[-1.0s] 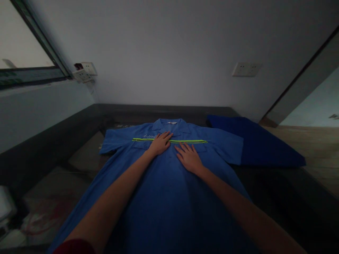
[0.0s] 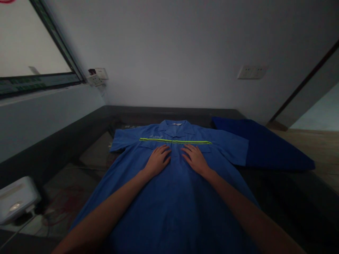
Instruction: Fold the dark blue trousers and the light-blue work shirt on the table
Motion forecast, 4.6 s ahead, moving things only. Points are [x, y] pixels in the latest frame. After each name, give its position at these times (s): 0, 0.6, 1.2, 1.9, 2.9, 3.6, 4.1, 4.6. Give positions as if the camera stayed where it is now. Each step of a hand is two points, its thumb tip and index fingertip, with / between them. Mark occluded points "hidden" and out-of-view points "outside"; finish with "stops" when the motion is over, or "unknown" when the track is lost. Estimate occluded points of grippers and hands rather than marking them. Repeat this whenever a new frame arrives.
left hand: [170, 158]/[172, 151] [171, 155]/[174, 149] [165, 151]/[170, 149] [170, 155]/[174, 155] [172, 158]/[172, 158] stops
right hand: [183, 154]/[181, 149] [184, 155]/[180, 152] [181, 151]/[179, 151] [179, 156]/[175, 152] [178, 158]/[176, 156] stops

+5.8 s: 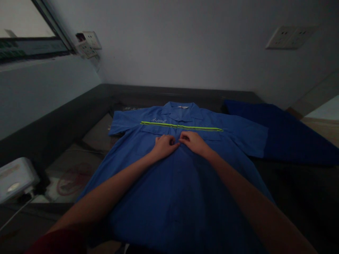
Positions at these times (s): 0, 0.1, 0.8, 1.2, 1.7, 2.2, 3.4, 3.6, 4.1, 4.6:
left hand: [178, 143]/[174, 146] [178, 144]/[174, 147] [178, 144]/[174, 144] [177, 142]/[174, 144] [176, 144]/[180, 134] [178, 145]/[181, 144] [177, 150]/[184, 144] [173, 157]/[177, 156] [174, 172]/[178, 172] [178, 175]/[178, 172]
right hand: [180, 141]/[181, 142] [180, 140]/[181, 142] [180, 140]/[181, 142] [180, 141]/[181, 142] [184, 143]/[181, 135] [189, 143]/[183, 136] [171, 179]/[171, 178] [168, 183]/[177, 179] [184, 181]/[187, 178] [187, 177]/[185, 176]

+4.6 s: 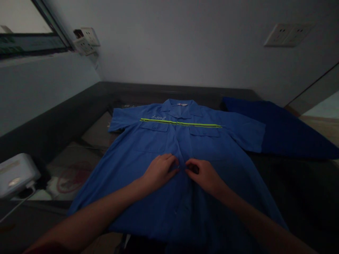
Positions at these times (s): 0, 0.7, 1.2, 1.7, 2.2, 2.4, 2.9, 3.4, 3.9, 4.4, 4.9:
left hand: [177, 169]/[177, 166] [178, 169]/[175, 169] [177, 168]/[174, 168] [176, 167]/[175, 167] [174, 167]/[174, 170] [171, 167]/[174, 170] [174, 167]/[176, 170] [174, 165]/[175, 156] [173, 168]/[179, 153] [180, 167]/[171, 173] [178, 169]/[171, 171]
right hand: [186, 171]/[184, 170] [185, 168]/[181, 165] [185, 167]/[181, 163] [185, 168]/[181, 163] [183, 164]/[178, 168] [182, 165]/[179, 165] [180, 166]/[178, 167] [179, 166]/[180, 168] [179, 166]/[177, 168] [179, 165]/[181, 167] [177, 164]/[182, 164]

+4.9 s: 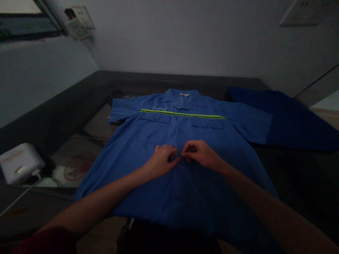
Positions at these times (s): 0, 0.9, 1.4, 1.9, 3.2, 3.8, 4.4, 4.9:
light-blue work shirt with neon stripe: [179, 142] [180, 142] [180, 142] [180, 142] [179, 146] [180, 138] [180, 131] [180, 131]
left hand: [179, 159]/[173, 162] [178, 156]/[175, 159] [176, 156]/[182, 141] [180, 166]/[188, 151] [141, 98]/[139, 98] [142, 90]/[143, 89] [185, 111]/[187, 106] [186, 113]/[186, 105]
right hand: [179, 155]/[184, 155] [180, 155]/[183, 155] [185, 154]/[179, 144] [196, 160]/[192, 144] [218, 102]/[218, 101] [218, 95]/[219, 92] [189, 135]/[186, 125] [179, 178]/[172, 159]

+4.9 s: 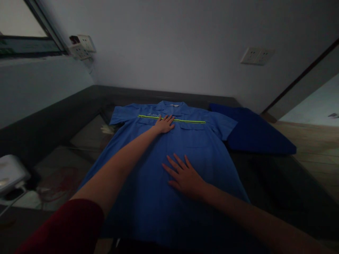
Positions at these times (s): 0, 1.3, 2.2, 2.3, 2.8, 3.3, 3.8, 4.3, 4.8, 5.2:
left hand: [174, 125]/[174, 118] [155, 180]/[165, 179] [167, 183]/[167, 183] [167, 183]/[167, 184] [168, 183]/[168, 185] [166, 182]/[167, 184] [164, 182]/[166, 183] [163, 181]/[167, 176] [164, 180]/[166, 172] [163, 180]/[166, 171]
right hand: [167, 183]/[162, 165] [160, 191]/[166, 183] [177, 184]/[173, 177] [177, 183]/[173, 177] [177, 181]/[172, 177] [174, 184]/[169, 178] [173, 180]/[169, 180] [171, 181]/[169, 183] [170, 181]/[167, 182] [171, 179]/[166, 182]

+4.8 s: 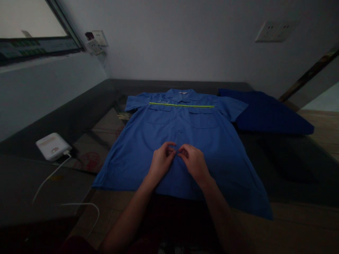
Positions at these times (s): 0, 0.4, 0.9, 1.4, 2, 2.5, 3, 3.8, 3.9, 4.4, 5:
left hand: [175, 152]/[176, 145] [174, 152]/[177, 144] [175, 151]/[175, 148] [176, 151]/[175, 157] [176, 151]/[176, 155] [176, 151]/[176, 154] [177, 153]/[176, 154] [176, 154]/[176, 154] [176, 154]/[175, 155] [176, 153]/[174, 151] [176, 168]/[183, 155]
right hand: [181, 153]/[178, 153] [181, 151]/[176, 154] [181, 151]/[179, 154] [180, 152]/[179, 154] [180, 151]/[179, 154] [180, 152]/[180, 153] [177, 151]/[182, 150] [181, 152]/[179, 151] [182, 153]/[178, 149] [184, 166]/[182, 153] [189, 172]/[186, 161]

